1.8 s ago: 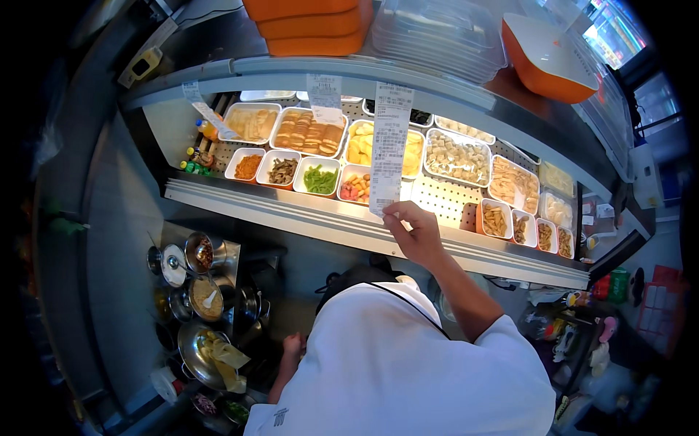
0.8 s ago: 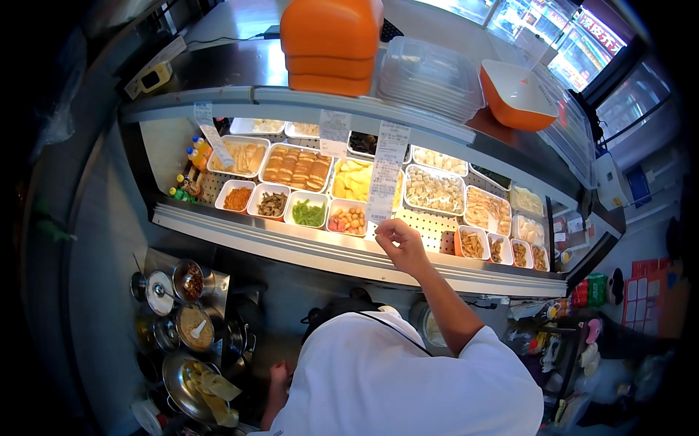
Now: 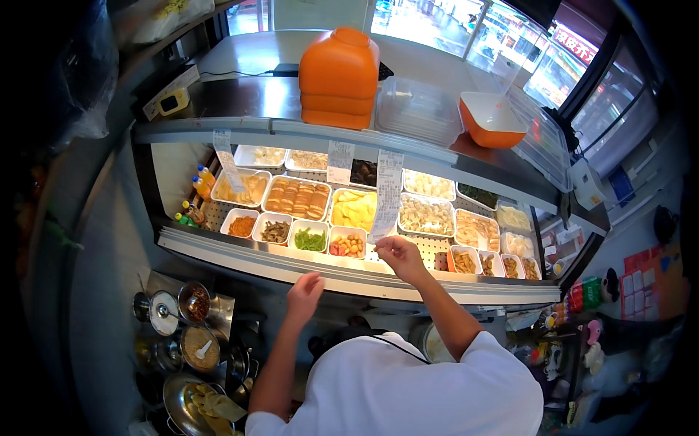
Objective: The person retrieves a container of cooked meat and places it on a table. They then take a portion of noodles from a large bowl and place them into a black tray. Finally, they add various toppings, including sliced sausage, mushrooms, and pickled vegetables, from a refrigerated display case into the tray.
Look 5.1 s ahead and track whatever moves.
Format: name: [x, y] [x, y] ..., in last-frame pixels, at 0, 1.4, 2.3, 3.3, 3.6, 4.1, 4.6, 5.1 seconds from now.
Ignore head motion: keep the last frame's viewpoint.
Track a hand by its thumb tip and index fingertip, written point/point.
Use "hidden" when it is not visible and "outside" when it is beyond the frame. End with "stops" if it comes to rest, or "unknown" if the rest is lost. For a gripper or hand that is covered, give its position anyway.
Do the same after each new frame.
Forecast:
left hand: [321, 283]/[317, 275] [368, 243]/[368, 245] [372, 232]/[370, 226] [304, 398]/[307, 393] outside outside outside [406, 375]/[407, 372]
right hand: [379, 252]/[378, 246] [402, 175]/[388, 151] [406, 179]/[396, 157] [331, 355]/[326, 361] [305, 392]/[299, 395] outside outside outside

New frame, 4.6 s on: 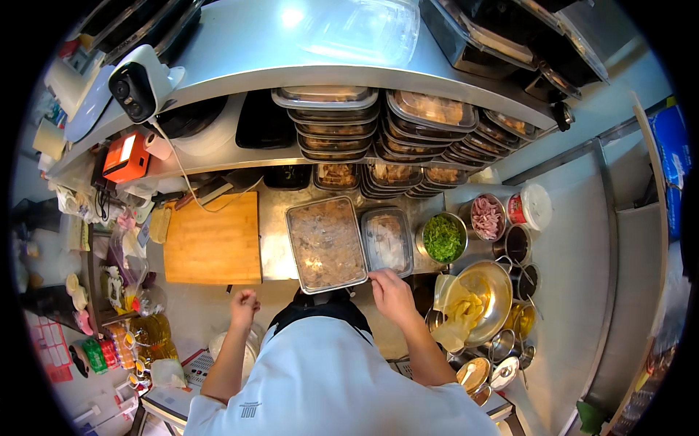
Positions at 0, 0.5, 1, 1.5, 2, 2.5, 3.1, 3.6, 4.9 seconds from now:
black container of cooked meat: hidden hidden hidden hidden [587, 60] [587, 60] [596, 45] [362, 190] [203, 345]
clear plastic container lid: hidden hidden hidden hidden [594, 50] [594, 50] [603, 35] [355, 183] [199, 349]
left hand: [252, 291]/[253, 293] [257, 366]/[257, 367] [259, 331]/[260, 330] [264, 313]/[264, 311] [262, 310]/[262, 312] [255, 283]/[256, 285] [245, 289]/[248, 292] [234, 282]/[267, 272] [184, 353]/[187, 334]
right hand: [377, 282]/[373, 275] [396, 257]/[393, 249] [405, 249]/[414, 245] [408, 253]/[414, 257] [432, 210]/[434, 211] [614, 24]/[601, 37] [605, 17]/[585, 10] [440, 124]/[421, 104] [156, 347]/[154, 333]

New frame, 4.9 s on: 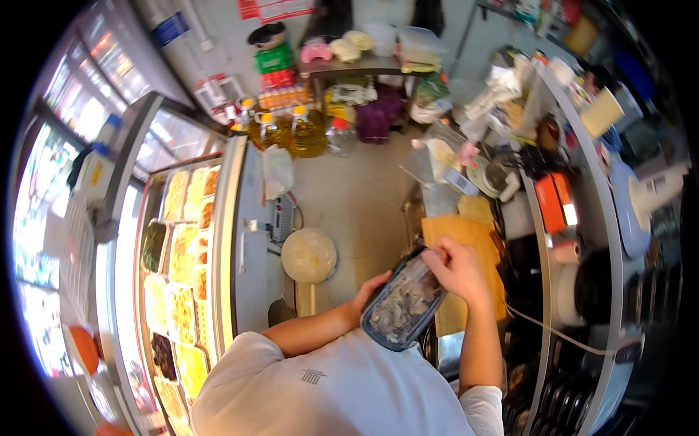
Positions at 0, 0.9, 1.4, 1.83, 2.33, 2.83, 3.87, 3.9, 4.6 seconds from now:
black container of cooked meat: [404, 300] [411, 254] [359, 183] [340, 157] [321, 124] [360, 91] [464, 82] [466, 82] [503, 93]
clear plastic container lid: [404, 299] [422, 266] [455, 247] hidden hidden hidden hidden hidden hidden
left hand: [389, 271]/[415, 280] [399, 235]/[424, 241] [346, 165]/[371, 165] [325, 144]/[350, 142] [315, 115]/[332, 115] [348, 79]/[362, 88] [427, 70]/[425, 72] [433, 68]/[432, 70] [490, 85]/[489, 87]
right hand: [425, 258]/[440, 256] [448, 239]/[457, 239] [465, 257]/[475, 264] [415, 222]/[418, 222] [349, 124]/[350, 127] [372, 96]/[370, 96] [465, 89]/[464, 90] [466, 89]/[466, 90] [510, 99]/[507, 101]

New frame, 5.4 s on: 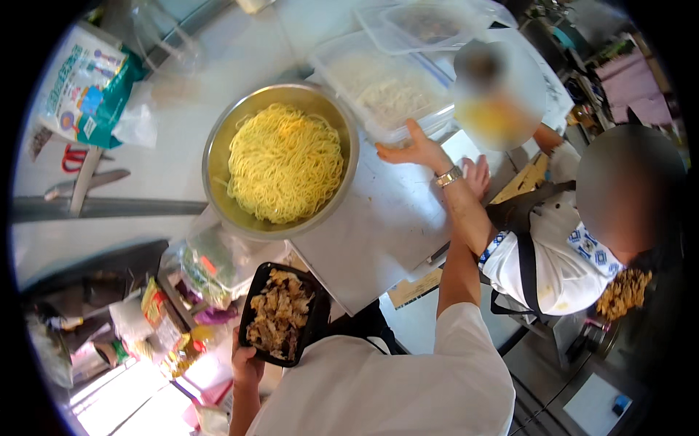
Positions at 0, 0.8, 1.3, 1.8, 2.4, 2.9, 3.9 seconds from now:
black container of cooked meat: [280, 314] [334, 271] [384, 228] stops
white digital kitchen scale: [462, 150] [391, 224] [402, 244] [406, 250] stops
left hand: [253, 351]/[249, 323] [305, 289]/[306, 268] [334, 239]/[338, 225] [322, 332]/[317, 331] [341, 278]/[325, 280] [344, 279]/[330, 281] [354, 275]/[339, 276]
right hand: [408, 133]/[378, 145] [395, 241]/[411, 225] [430, 257]/[418, 237] [439, 250]/[423, 229] [450, 245]/[431, 227] [431, 249]/[427, 244] [282, 161]/[277, 154]

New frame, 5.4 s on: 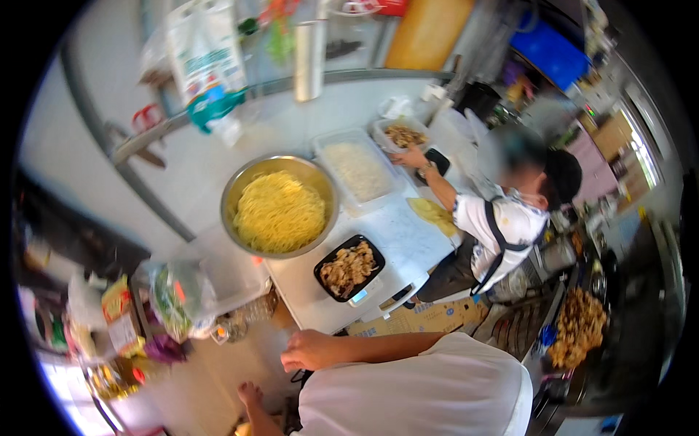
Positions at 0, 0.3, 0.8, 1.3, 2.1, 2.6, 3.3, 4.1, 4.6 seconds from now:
left hand: [249, 381]/[245, 379] [255, 395]/[251, 393] [230, 396]/[226, 396] [203, 394]/[203, 397] [173, 435]/[176, 434] outside outside outside outside
right hand: [290, 370]/[293, 362] [306, 358]/[318, 348] [273, 332]/[269, 329] [161, 354]/[157, 356] [108, 396]/[106, 395] [107, 404]/[105, 402] outside unknown

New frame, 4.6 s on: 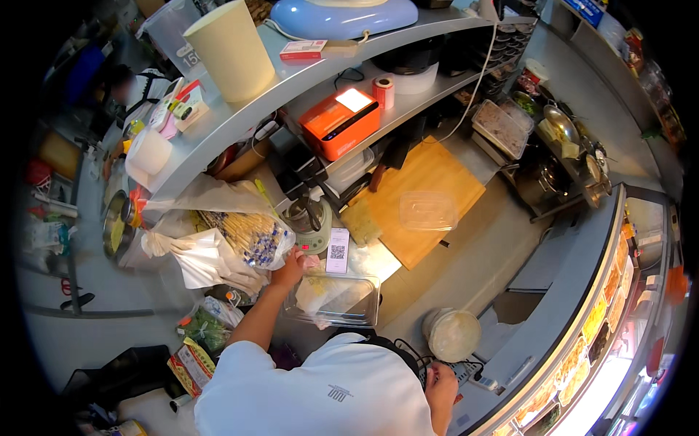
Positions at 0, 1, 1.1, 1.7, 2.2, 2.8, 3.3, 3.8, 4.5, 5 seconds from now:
bag of stacked flatbreads: outside outside outside outside outside outside outside [253, 430] [264, 420] [251, 408]
left hand: [302, 258]/[297, 251] [338, 320]/[325, 306] [330, 334]/[315, 321] [288, 408]/[279, 410] outside outside outside outside [241, 415]/[245, 415] [236, 418]/[236, 419]
right hand: [429, 372]/[434, 368] [442, 341]/[441, 333] [436, 345]/[434, 339] [365, 360]/[359, 358] [299, 392]/[294, 389] [261, 401]/[258, 400] [269, 395]/[265, 393] [245, 416]/[243, 416] [240, 420]/[238, 418] [224, 403]/[224, 404]

